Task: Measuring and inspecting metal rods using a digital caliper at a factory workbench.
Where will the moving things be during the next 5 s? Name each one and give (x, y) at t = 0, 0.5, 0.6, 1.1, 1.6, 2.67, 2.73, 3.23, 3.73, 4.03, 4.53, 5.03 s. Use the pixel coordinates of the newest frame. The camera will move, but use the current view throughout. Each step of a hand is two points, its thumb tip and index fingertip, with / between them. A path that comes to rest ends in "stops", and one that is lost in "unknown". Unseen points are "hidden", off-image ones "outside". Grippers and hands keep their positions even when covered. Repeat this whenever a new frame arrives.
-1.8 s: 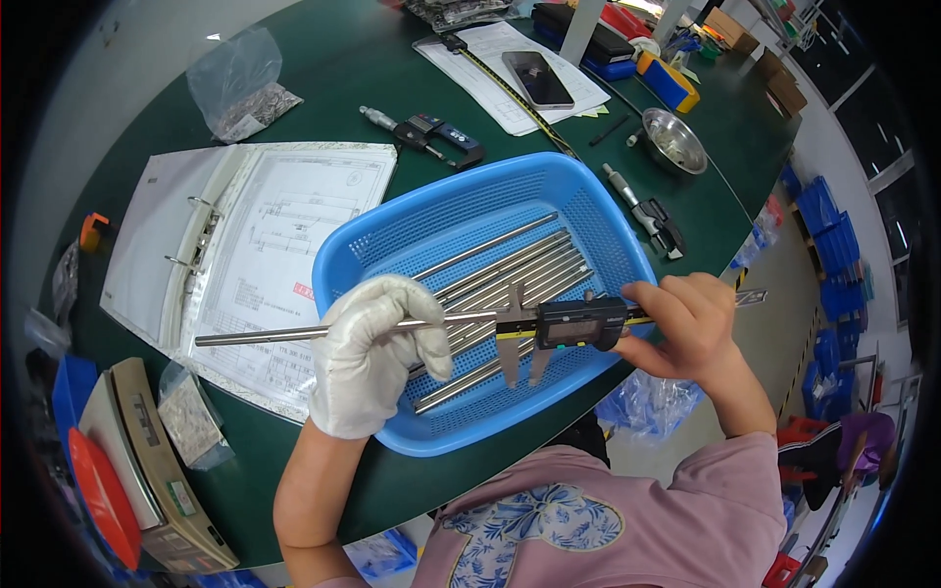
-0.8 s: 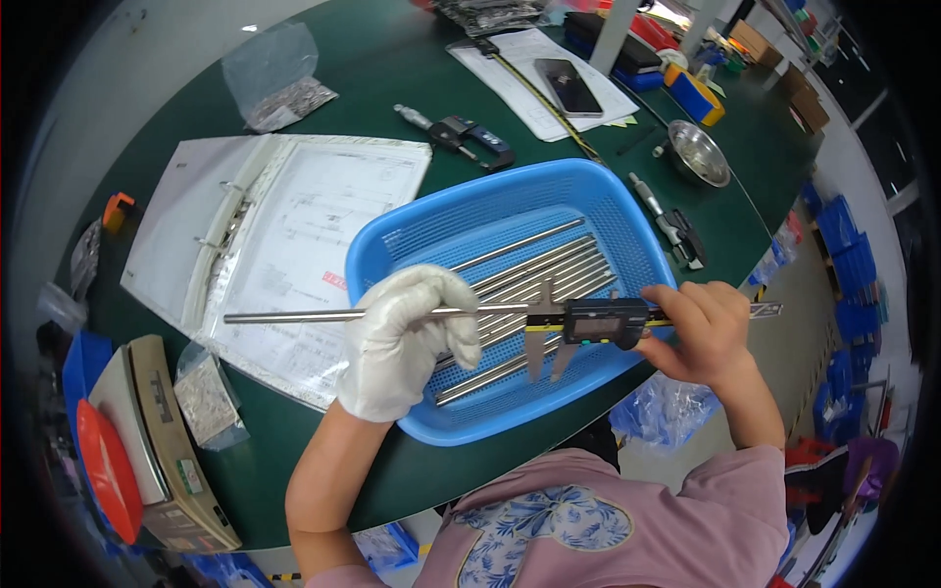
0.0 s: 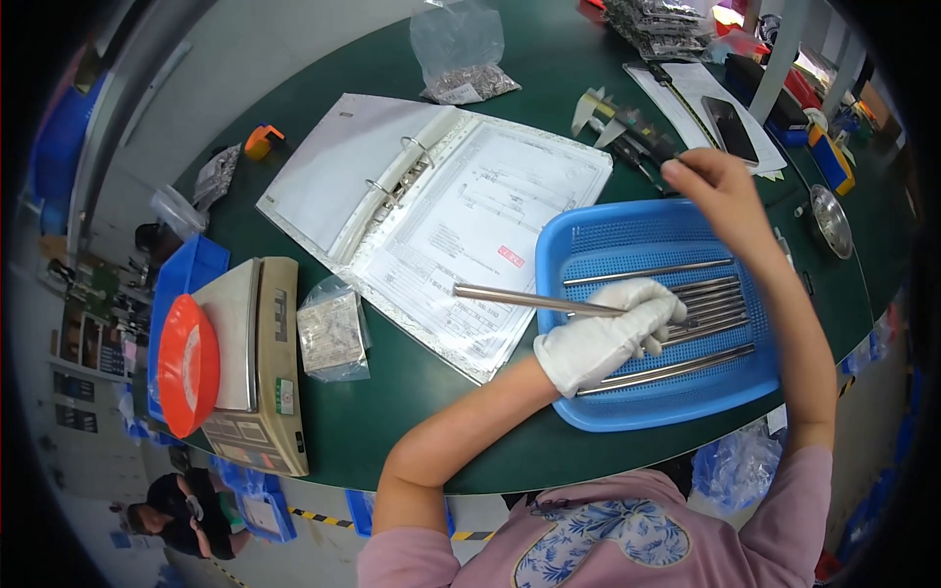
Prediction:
digital caliper: (650, 144) (655, 197) (654, 204) (674, 203) (656, 206) (650, 207) (649, 207) (648, 206) (647, 207) (649, 207) (649, 208) (628, 202)
steel rod: (573, 306) (566, 312) (561, 313) (543, 317) (584, 342) (633, 337) (632, 337) (635, 342) (634, 345) (634, 326) (632, 336) (617, 343)
left hand: (665, 298)/(672, 316) (653, 299)/(662, 330) (648, 297)/(659, 326) (650, 279)/(664, 304) (675, 314)/(681, 333) (676, 317)/(677, 340) (675, 317)/(677, 342) (674, 326)/(676, 340) (675, 329)/(674, 342) (673, 309)/(673, 332) (673, 317)/(672, 341) (658, 336)/(659, 359)
right hand: (667, 174)/(675, 182) (675, 230)/(727, 223) (679, 232)/(729, 224) (695, 234)/(730, 215) (675, 226)/(709, 215) (670, 230)/(702, 221) (670, 230)/(702, 222) (668, 229)/(701, 223) (668, 230)/(702, 223) (669, 231)/(702, 222) (667, 232)/(702, 223) (650, 230)/(680, 215)

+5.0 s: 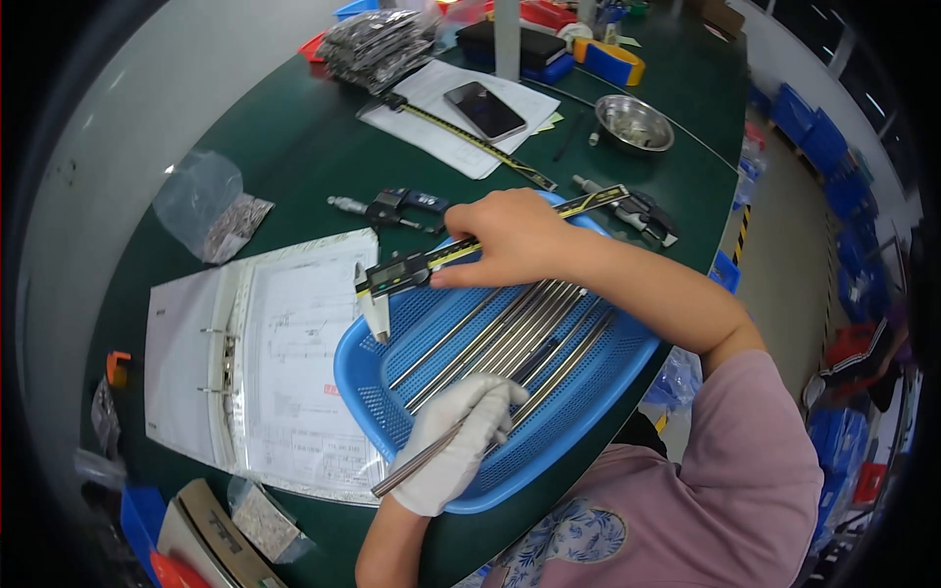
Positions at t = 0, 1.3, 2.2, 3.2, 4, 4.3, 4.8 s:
digital caliper: (409, 270) (387, 123) (383, 119) (379, 118) (386, 129) stops
steel rod: (468, 420) (480, 419) (488, 444) (464, 450) (453, 404) (439, 400) (445, 405)
left hand: (502, 392)/(521, 403) (512, 392)/(528, 401) (520, 416)/(533, 412) (501, 414)/(516, 414) (450, 381)/(460, 395) (428, 370)/(446, 384) (440, 373)/(461, 382)
right hand: (443, 286)/(470, 243) (401, 140)/(410, 133) (389, 145)/(375, 128) (380, 137)/(382, 117) (623, 126)/(604, 120) (617, 129)/(601, 121) (597, 147)/(584, 133)

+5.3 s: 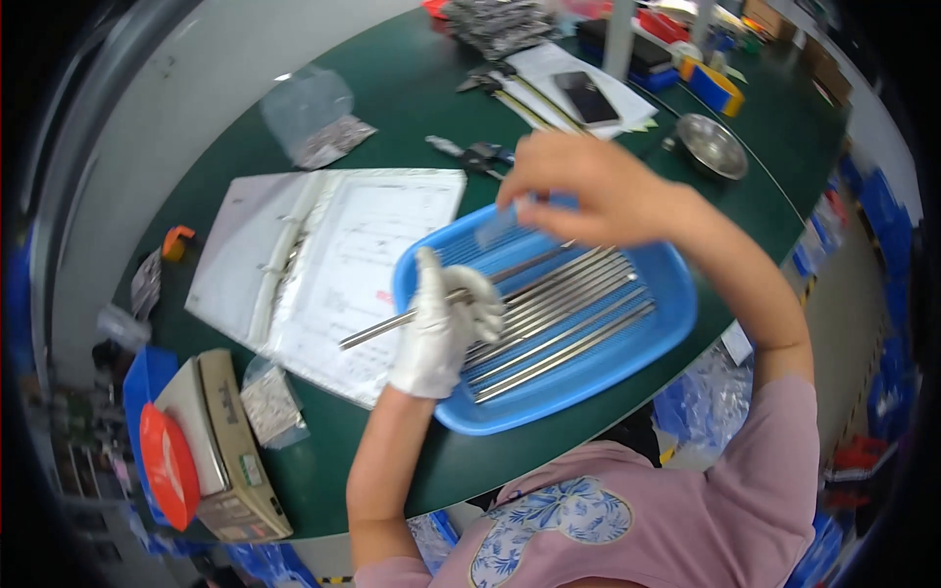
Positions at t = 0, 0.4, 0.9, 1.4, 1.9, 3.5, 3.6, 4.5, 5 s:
steel rod: (460, 294) (432, 303) (434, 305) (442, 301) (449, 309) (473, 296) (472, 295) (453, 284) (457, 278)
small clear plastic tube: (500, 225) (451, 254) (459, 258) (458, 261) (451, 257) hidden hidden hidden hidden
thin metal pin gauge: hidden hidden (473, 239) (474, 205) hidden (659, 98) (641, 105) (465, 290) (457, 301)
left hand: (419, 248)/(484, 295) (417, 240)/(451, 301) (417, 245)/(448, 308) (421, 246)/(451, 307) (444, 251)/(467, 302) (423, 256)/(480, 300) (419, 252)/(483, 297) (394, 242)/(503, 245) unknown
right hand: (538, 206)/(527, 195) (460, 246)/(447, 241) (483, 226)/(483, 229) (484, 201)/(483, 203) (463, 239)/(462, 232) (689, 90)/(684, 91) (670, 99)/(663, 102) (494, 292)/(490, 289) (490, 310)/(494, 309)

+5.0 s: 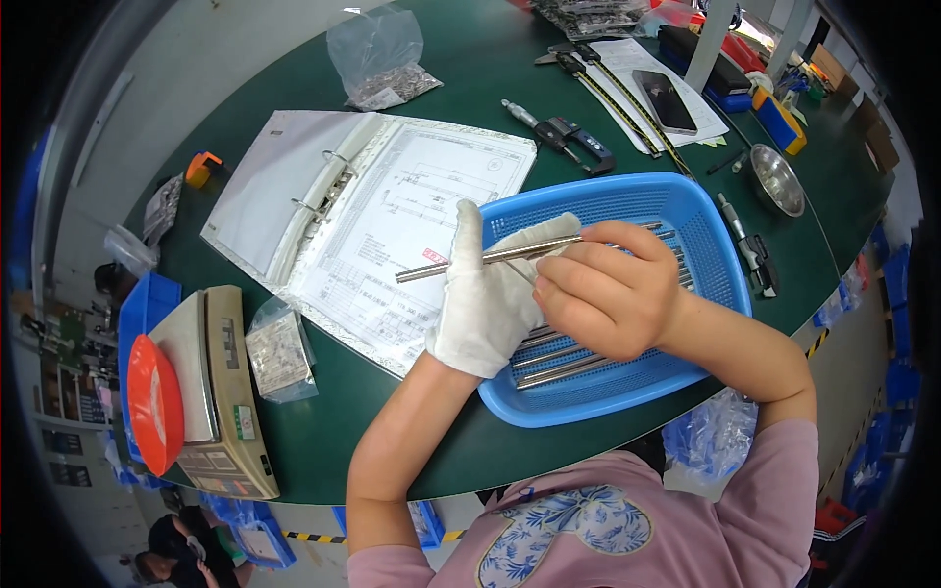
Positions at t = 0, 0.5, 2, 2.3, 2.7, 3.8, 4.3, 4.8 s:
steel rod: (520, 250) (524, 244) (538, 245) (536, 245) (529, 247) (549, 243) (542, 244) (537, 246)
thin metal pin gauge: (523, 275) (528, 288) (548, 241) (546, 238) (543, 247) (599, 228) (591, 233) (590, 238)
right hand: (557, 291)/(564, 291) (550, 299)/(557, 302) (560, 243)/(567, 234) (558, 243)/(564, 233) (559, 252)/(562, 244) (613, 220)/(608, 225) (603, 224)/(597, 227) (603, 238)/(600, 235)

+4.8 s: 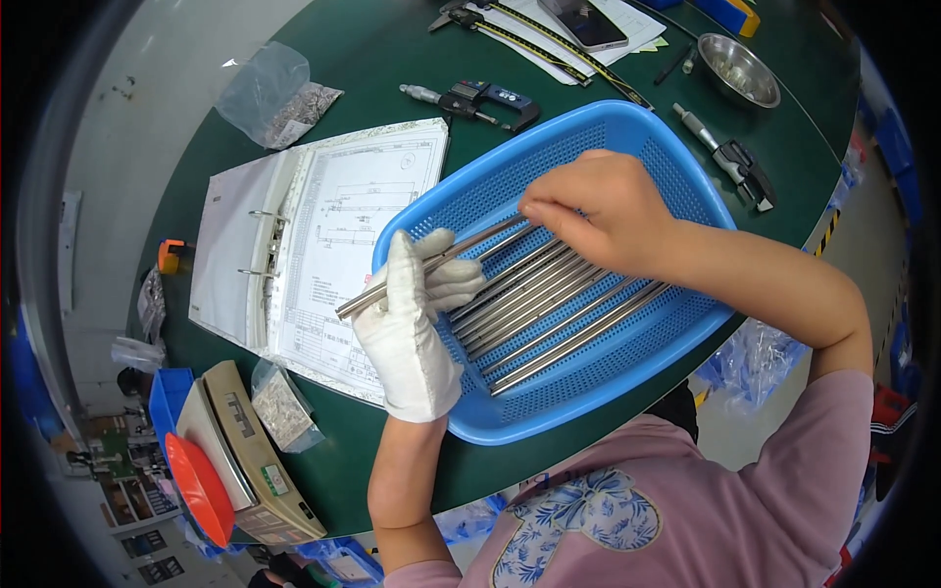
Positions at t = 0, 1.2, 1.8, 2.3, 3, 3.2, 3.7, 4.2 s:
steel rod: (456, 250) (452, 266) (460, 273) (464, 262) (482, 253) (547, 223) (540, 189) (521, 238)
steel rod: (501, 245) (501, 245) (501, 245) (501, 245) (501, 245) (501, 245) (501, 245) (553, 227)
thin metal pin gauge: (520, 215) (460, 242) (464, 249) (526, 211) (542, 134) (547, 111) stops
left hand: (400, 240)/(444, 239) (416, 261)/(436, 259) (422, 264)/(443, 266) (414, 259)/(437, 261) (402, 255)/(431, 257) (412, 231)/(446, 232) (410, 208)/(438, 210) (474, 264)/(462, 260)
right hand: (534, 211)/(532, 207) (471, 226)/(477, 221) (479, 231)/(479, 224) (534, 199)/(535, 197) (533, 179)/(538, 180) (570, 97)/(563, 96) stops

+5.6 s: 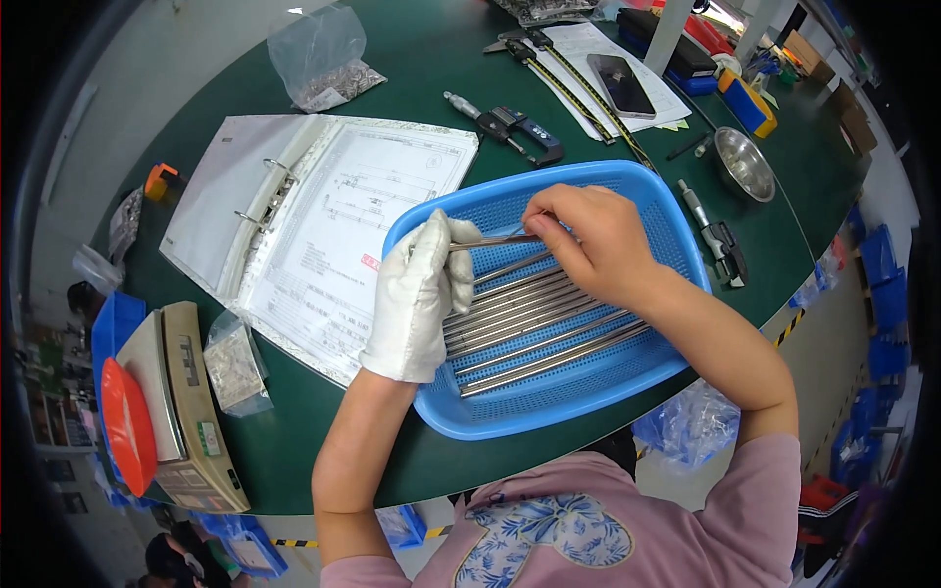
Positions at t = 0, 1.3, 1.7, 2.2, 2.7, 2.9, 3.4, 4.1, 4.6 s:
steel rod: (509, 240) (531, 236) (529, 237) (529, 235) (520, 240) (518, 237) (518, 246) (513, 247) (531, 245)
thin metal pin gauge: (519, 231) (570, 225) (568, 225) (574, 208) (540, 240) (539, 241) (529, 236) (525, 243) hidden
left hand: (434, 210)/(477, 237) (425, 212)/(459, 235) (422, 213)/(459, 236) (424, 210)/(460, 231) (421, 209)/(456, 224) (425, 213)/(458, 225) (450, 240)/(479, 245) (450, 240)/(473, 251) (447, 237)/(466, 250)
right hand: (535, 223)/(535, 221) (579, 213)/(580, 215) (579, 218)/(582, 224) (580, 201)/(581, 206) (552, 229)/(553, 233) (551, 232)/(552, 233) (546, 223)/(549, 223) (540, 234)/(541, 227) (564, 207)/(578, 224)

